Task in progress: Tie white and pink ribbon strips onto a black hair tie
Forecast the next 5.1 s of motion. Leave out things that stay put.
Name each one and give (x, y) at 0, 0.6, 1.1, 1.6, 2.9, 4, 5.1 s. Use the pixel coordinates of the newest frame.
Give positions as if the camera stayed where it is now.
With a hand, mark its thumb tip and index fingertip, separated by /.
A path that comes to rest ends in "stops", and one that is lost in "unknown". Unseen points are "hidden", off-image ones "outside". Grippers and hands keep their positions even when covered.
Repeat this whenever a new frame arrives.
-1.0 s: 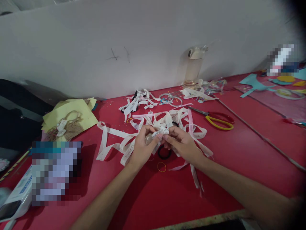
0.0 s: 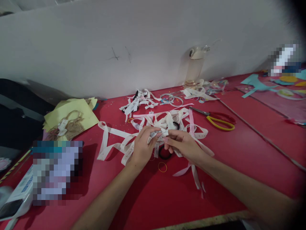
left hand: (159, 135)/(160, 131) (161, 136)/(162, 131) (165, 139)/(167, 136) (164, 139)/(165, 134) (159, 134)/(159, 132) (161, 135)/(162, 133) (161, 133)/(161, 127)
right hand: (164, 139)/(165, 143) (164, 138)/(165, 134) (170, 132)/(169, 135) (169, 131)/(169, 133) (164, 138)/(165, 143) (170, 135)/(168, 133) (170, 135)/(170, 133)

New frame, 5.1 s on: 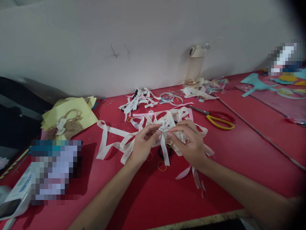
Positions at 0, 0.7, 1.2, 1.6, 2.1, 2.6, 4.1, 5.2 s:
left hand: (160, 132)/(161, 126) (159, 131)/(159, 124) (162, 133)/(162, 125) (163, 134)/(164, 126) (162, 133)/(161, 128) (161, 133)/(161, 136) (165, 136)/(163, 128) (159, 132)/(156, 124)
right hand: (170, 133)/(169, 132) (165, 137)/(163, 136) (164, 138)/(165, 136) (165, 139)/(166, 137) (166, 135)/(167, 136) (166, 136)/(167, 137) (168, 131)/(167, 131) (167, 135)/(166, 129)

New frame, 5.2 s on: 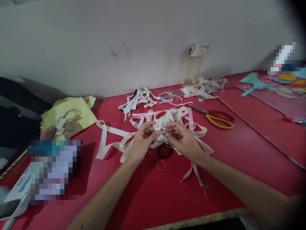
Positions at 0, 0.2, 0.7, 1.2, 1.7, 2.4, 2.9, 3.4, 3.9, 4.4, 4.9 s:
white ribbon bow: (160, 132) (159, 132) (159, 132) (158, 131) (158, 130) (158, 129) (157, 130) (159, 130) (159, 130) (162, 131) (168, 133)
left hand: (159, 131)/(155, 124) (158, 131)/(155, 123) (160, 133)/(154, 125) (159, 131)/(154, 126) (159, 132)/(154, 126) (158, 131)/(154, 125) (158, 131)/(155, 125) (157, 128)/(156, 123) (156, 128)/(156, 128) (159, 130)/(159, 131) (167, 140)/(166, 135)
right hand: (166, 134)/(165, 129) (165, 137)/(165, 134) (162, 138)/(164, 135) (162, 139)/(163, 138) (163, 140)/(161, 138) (162, 140)/(160, 139) (160, 139)/(161, 139) (161, 134)/(162, 136) (161, 136)/(163, 138) (162, 134)/(165, 126) (168, 129)/(168, 124)

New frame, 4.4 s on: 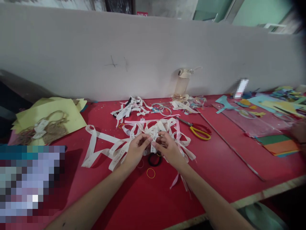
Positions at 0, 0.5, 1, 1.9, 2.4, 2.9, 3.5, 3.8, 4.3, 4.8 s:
white ribbon bow: (154, 139) (159, 142) (160, 141) (157, 138) (153, 138) (152, 140) (151, 142) stops
left hand: (151, 138)/(151, 140) (158, 148)/(157, 144) (159, 147)/(157, 144) (154, 143)/(154, 139) (152, 141)/(154, 141) (149, 138)/(152, 139) (152, 139)/(149, 140) stops
right hand: (154, 143)/(157, 135) (159, 138)/(160, 133) (160, 137)/(161, 137) (159, 139)/(159, 136) (161, 141)/(167, 136) (156, 147)/(154, 146) (154, 148)/(154, 148) (156, 147)/(154, 146) (157, 147)/(155, 147) (157, 149)/(156, 151)

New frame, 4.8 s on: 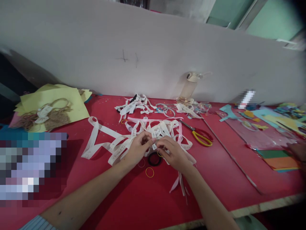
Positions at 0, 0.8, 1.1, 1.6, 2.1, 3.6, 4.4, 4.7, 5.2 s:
left hand: (155, 138)/(152, 140) (156, 139)/(152, 141) (155, 138)/(151, 140) (154, 137)/(151, 138) (155, 140)/(153, 137) (152, 136)/(150, 139) (150, 134)/(149, 140) (151, 135)/(150, 140) (154, 139)/(154, 143)
right hand: (158, 149)/(158, 150) (164, 143)/(158, 143) (161, 145)/(157, 145) (159, 145)/(156, 145) (160, 147)/(157, 146) (156, 149)/(155, 150) (152, 152)/(152, 154) (154, 147)/(155, 149) (155, 144)/(156, 144)

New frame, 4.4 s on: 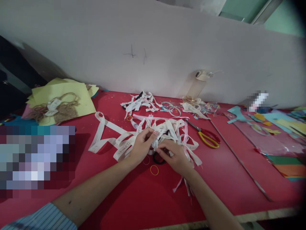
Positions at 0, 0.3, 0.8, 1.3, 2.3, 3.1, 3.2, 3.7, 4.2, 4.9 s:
white ribbon bow: (156, 142) (157, 142) (161, 141) (160, 142) (165, 142) (164, 141) (165, 139) (165, 137) (160, 137) (160, 136)
left hand: (157, 132)/(156, 138) (158, 133)/(157, 138) (161, 137)/(161, 141) (161, 136)/(160, 141) (163, 138)/(162, 140) (162, 138)/(162, 138) (165, 140)/(162, 138) (164, 139)/(163, 138) (161, 136)/(160, 133) (162, 138)/(159, 133)
right hand: (158, 150)/(158, 152) (160, 145)/(161, 147) (161, 142)/(161, 142) (159, 144)/(159, 142) (165, 140)/(162, 140) (165, 140)/(165, 140) (166, 139)/(165, 139) (168, 139)/(165, 140) (161, 144)/(162, 141) (163, 142)/(162, 140)

